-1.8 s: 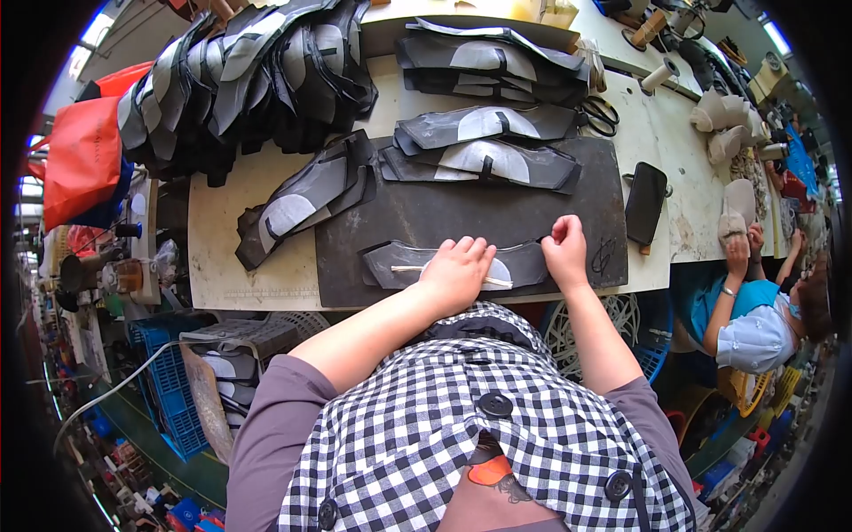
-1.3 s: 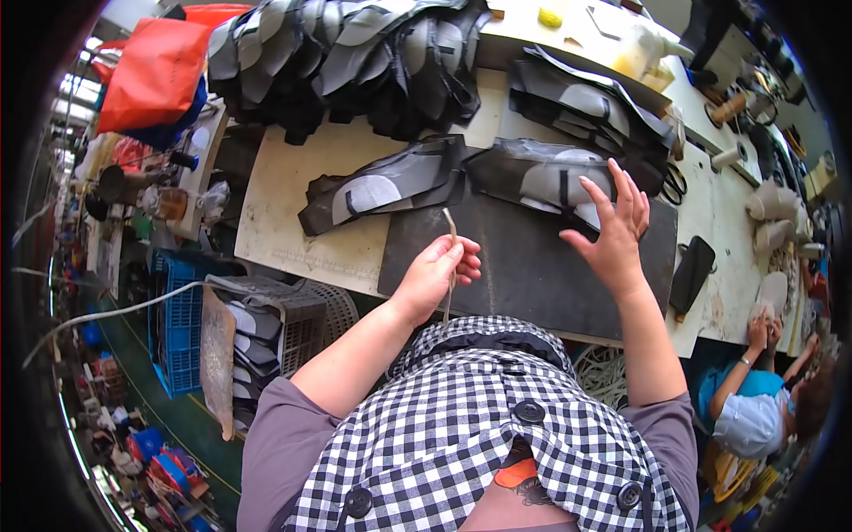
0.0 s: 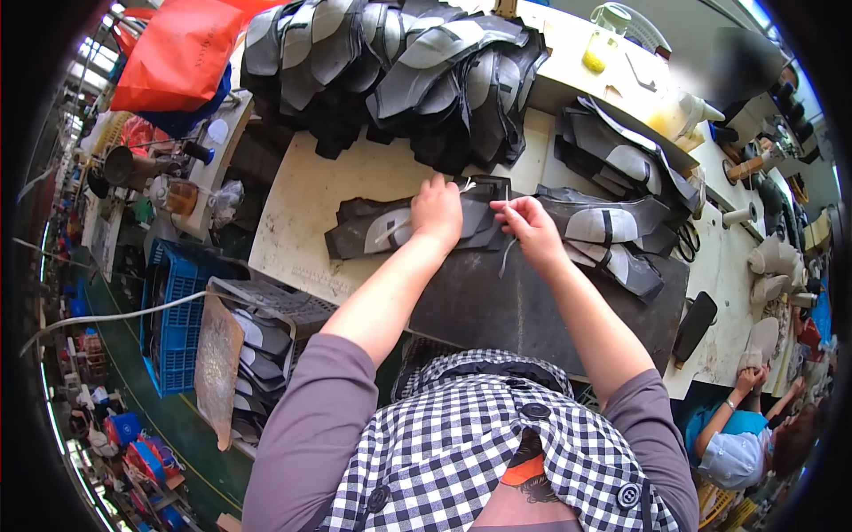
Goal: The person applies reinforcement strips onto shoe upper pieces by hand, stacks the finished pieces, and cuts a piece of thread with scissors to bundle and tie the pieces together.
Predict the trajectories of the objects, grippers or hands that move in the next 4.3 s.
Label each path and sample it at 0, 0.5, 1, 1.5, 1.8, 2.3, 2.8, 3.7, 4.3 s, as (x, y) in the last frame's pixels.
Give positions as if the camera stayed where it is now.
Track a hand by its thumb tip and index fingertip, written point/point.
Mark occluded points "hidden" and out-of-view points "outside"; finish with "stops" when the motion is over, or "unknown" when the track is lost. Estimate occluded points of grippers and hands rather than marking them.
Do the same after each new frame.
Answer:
black shoe upper with grey patch: (397, 226) (283, 248) (458, 354) (528, 342) (543, 332) (534, 330) (529, 330) (552, 334) (540, 327)
bunch of thin whitish strips: (446, 199) (439, 254) (430, 332) (474, 307) (437, 288) (458, 330) (458, 328) (517, 333) (512, 295)
thin translucent reinforcement strip: (509, 233) (495, 234) (464, 299) (601, 331) (614, 327) (518, 300) (519, 303) (570, 322) (548, 311)
left hand: (455, 201)/(452, 197) (238, 230)/(253, 222) (461, 321)/(453, 311) (510, 326)/(499, 309) (481, 290)/(462, 272) (496, 333)/(508, 305) (498, 333)/(510, 303) (550, 338)/(558, 309) (538, 292)/(535, 294)
right hand: (506, 206)/(505, 208) (491, 223)/(492, 220) (479, 311)/(476, 299) (603, 335)/(608, 333) (616, 328)/(619, 328) (533, 305)/(531, 302) (533, 312)/(533, 308) (592, 332)/(594, 334) (554, 355)/(570, 313)

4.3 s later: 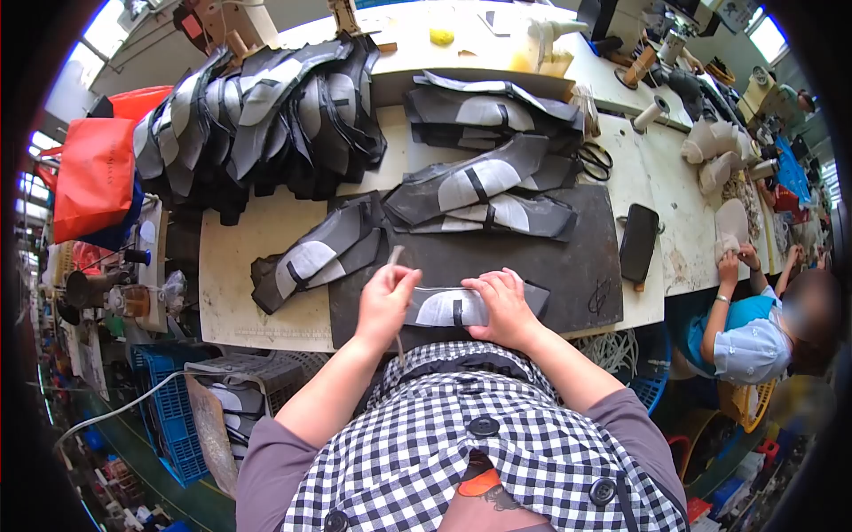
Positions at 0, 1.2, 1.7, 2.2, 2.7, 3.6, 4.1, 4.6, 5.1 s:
black shoe upper with grey patch: (455, 306) (489, 138) stops
black shoe upper with grey patch: (305, 263) (305, 263) (305, 263) (305, 263) (305, 263) (305, 263) (292, 268) (204, 310) (166, 367)
bunch of thin whitish strips: (393, 286) (370, 278) (379, 297) (369, 298) (393, 296) (305, 334) (328, 262) (191, 344) (268, 342)
thin translucent reinforcement strip: hidden (397, 277) (392, 272) (396, 284) (411, 273) (464, 246) (378, 263) (377, 242) (371, 256)
left hand: (416, 274)/(417, 277) (356, 269)/(365, 268) (390, 282)/(394, 282) (359, 277)/(366, 277) (403, 275)/(406, 274) (317, 292)/(312, 293) (335, 226)/(332, 224) (150, 301)/(152, 281) (142, 372)/(139, 366)
right hand: (474, 328)/(467, 282) (404, 273)/(406, 268) (400, 280)/(401, 274) (416, 284)/(420, 281) (415, 285)/(419, 284) (470, 199)/(468, 205) (387, 268)/(386, 264) (393, 269)/(386, 261) (377, 262)/(378, 258)

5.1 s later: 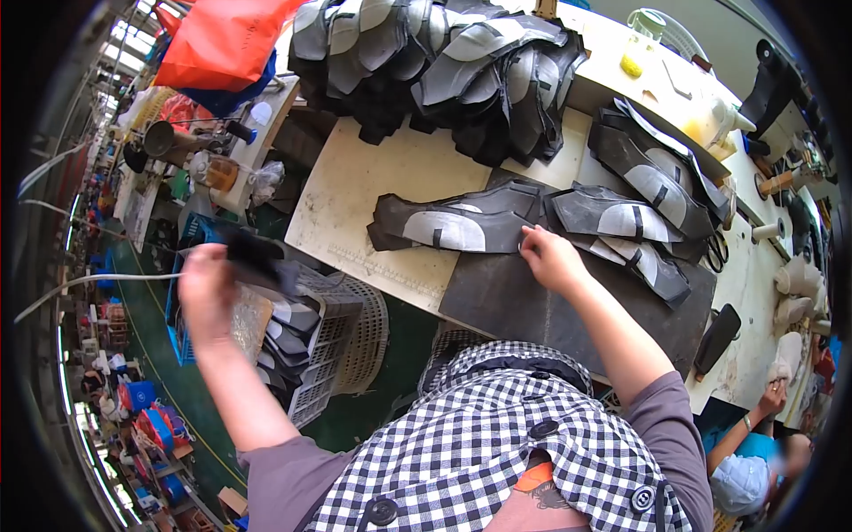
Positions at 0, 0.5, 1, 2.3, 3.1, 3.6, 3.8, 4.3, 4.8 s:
black shoe upper with grey patch: (250, 259) (532, 339) (573, 325) (573, 325) (578, 325) (601, 288) (668, 208) stops
bunch of thin whitish strips: (391, 282) (505, 321) (485, 282) (488, 324) (550, 313) (515, 313) (539, 294) (523, 283) (470, 273)
thin translucent reinforcement strip: (523, 243) (576, 306) (675, 359) (582, 306) (617, 318) hidden hidden hidden hidden
thin translucent reinforcement strip: hidden hidden hidden hidden hidden hidden hidden (544, 276) (512, 281)
left hand: (223, 256)/(221, 247) (539, 323)/(533, 310) (525, 288)/(519, 265) (516, 322)/(545, 298) (597, 344)/(605, 317) (538, 256)/(543, 267) (512, 231)/(564, 259) (526, 259)/(536, 258) (446, 238)/(457, 243)
right hand: (527, 252)/(528, 248) (583, 319)/(585, 314) (694, 339)/(691, 340) (614, 323)/(618, 321) (652, 329)/(657, 328) (621, 327)/(640, 276) (614, 284)/(623, 268) (537, 274)/(538, 271) (560, 240)/(555, 241)

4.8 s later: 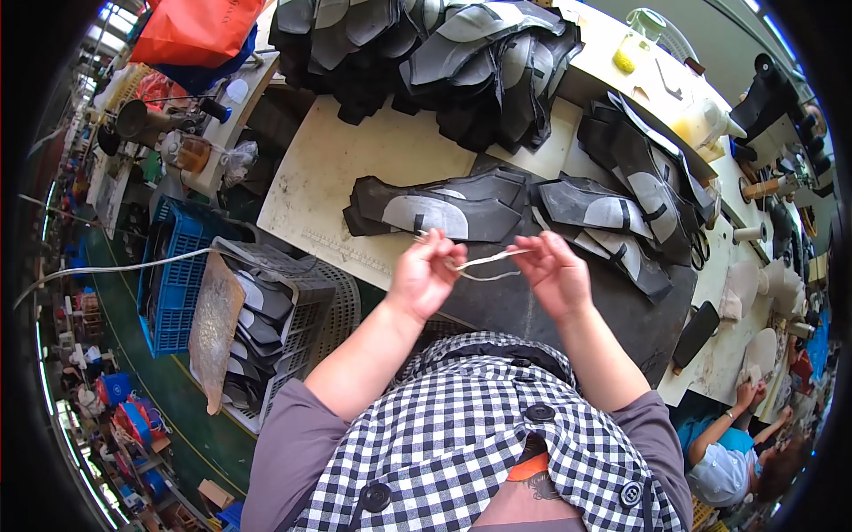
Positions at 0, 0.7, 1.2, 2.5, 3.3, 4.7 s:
black shoe upper with grey patch: (423, 217) (424, 214) (268, 206) (569, 327) (553, 326) (586, 332)
black shoe upper with grey patch: hidden hidden (428, 206) (448, 213) (441, 216) (441, 216)
bunch of thin whitish strips: (455, 263) (459, 244) (227, 245) (393, 230) (463, 303) (550, 311)
thin translucent reinforcement strip: (499, 273) (518, 202) (504, 179) (605, 302) (540, 301) (604, 317)
left hand: (430, 225)/(442, 232) (494, 244)/(496, 230) (194, 226)/(197, 228) (429, 228)/(429, 223) (506, 325)/(526, 303) (580, 335)/(602, 319)
right hand: (550, 232)/(544, 233) (515, 185)/(513, 186) (505, 189)/(513, 188) (608, 315)/(613, 312) (557, 315)/(561, 311) (630, 322)/(633, 321)

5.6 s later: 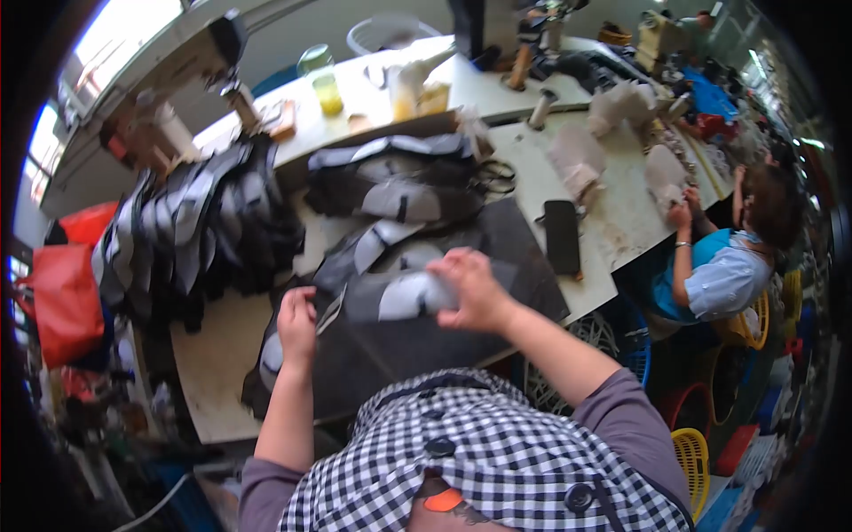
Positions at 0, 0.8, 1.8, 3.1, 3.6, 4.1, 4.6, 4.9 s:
black shoe upper with grey patch: (418, 294) (384, 185) (388, 177) stops
black shoe upper with grey patch: (272, 354) (272, 354) (272, 354) (272, 354) (283, 369) (290, 385) (393, 358) (378, 361)
black shoe upper with grey patch: hidden hidden hidden hidden (292, 356) (307, 364) (413, 335) (403, 339)
bunch of thin whitish strips: (328, 314) (398, 301) (380, 310) (255, 416) (295, 345) (303, 348) (312, 351) (310, 369)
thin translucent reinforcement strip: hidden hidden (398, 321) (376, 314) (333, 327) (313, 343) (450, 288) (355, 342)
left hand: (297, 290)/(313, 292) (386, 266)/(396, 271) (362, 278)/(394, 272) (239, 383)/(243, 387) (305, 349)/(291, 337) (244, 365)/(244, 354) (335, 342)/(325, 326) (341, 366)/(339, 358)
right hand: (443, 314)/(433, 268) (394, 212)/(390, 160) (383, 297)/(383, 293) (374, 281)/(377, 288) (316, 306)/(321, 306) (315, 338)/(315, 336) (454, 282)/(453, 280) (365, 335)/(365, 333)

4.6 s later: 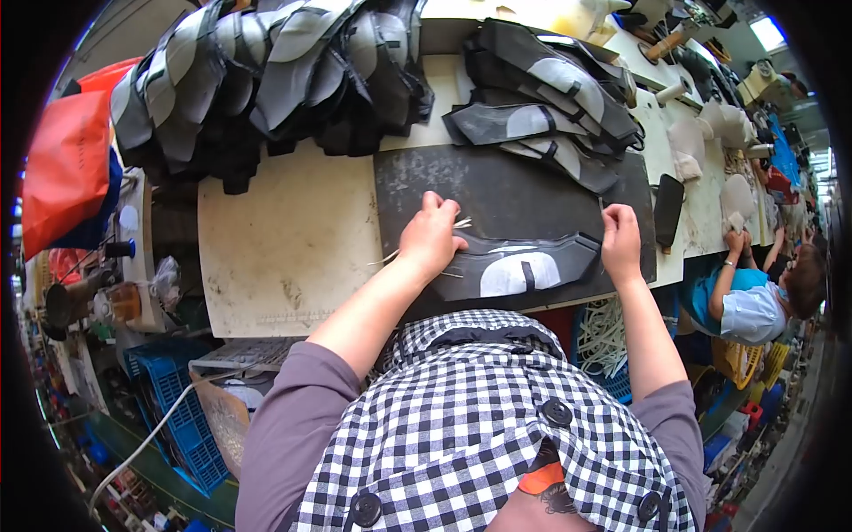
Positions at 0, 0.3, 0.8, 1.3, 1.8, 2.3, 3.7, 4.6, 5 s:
black shoe upper with grey patch: (522, 271) (513, 272) (513, 272) (517, 273) (521, 270) (513, 269) (511, 246) stops
black shoe upper with grey patch: (519, 250) (508, 250) (508, 250) (508, 250) (508, 250) hidden (503, 271) stops
bunch of thin whitish strips: (426, 241) (427, 263) (424, 274) (429, 271) (472, 255) (499, 249) (420, 305) (425, 302) (491, 277)
thin translucent reinforcement strip: (602, 219) (498, 244) (475, 241) (519, 243) (535, 243) (551, 242) hidden (514, 243) (514, 243)
thin translucent reinforcement strip: hidden hidden hidden hidden hidden hidden (470, 255) (521, 252) (525, 253)
left hand: (461, 237)/(455, 214) (472, 268)/(470, 257) (471, 269)/(474, 243) (468, 264)/(496, 241) (524, 246)/(528, 225) (542, 265)/(556, 243) (465, 292)/(465, 263) (465, 291)/(483, 260) (542, 287)/(554, 260)
right hand: (608, 215)/(609, 213) (514, 239)/(514, 236) (494, 241)/(490, 237) (565, 242)/(568, 242) (563, 243)/(565, 243) (571, 240)/(577, 239) (486, 257)/(489, 254) (561, 252)/(564, 252) (557, 253)/(560, 253)

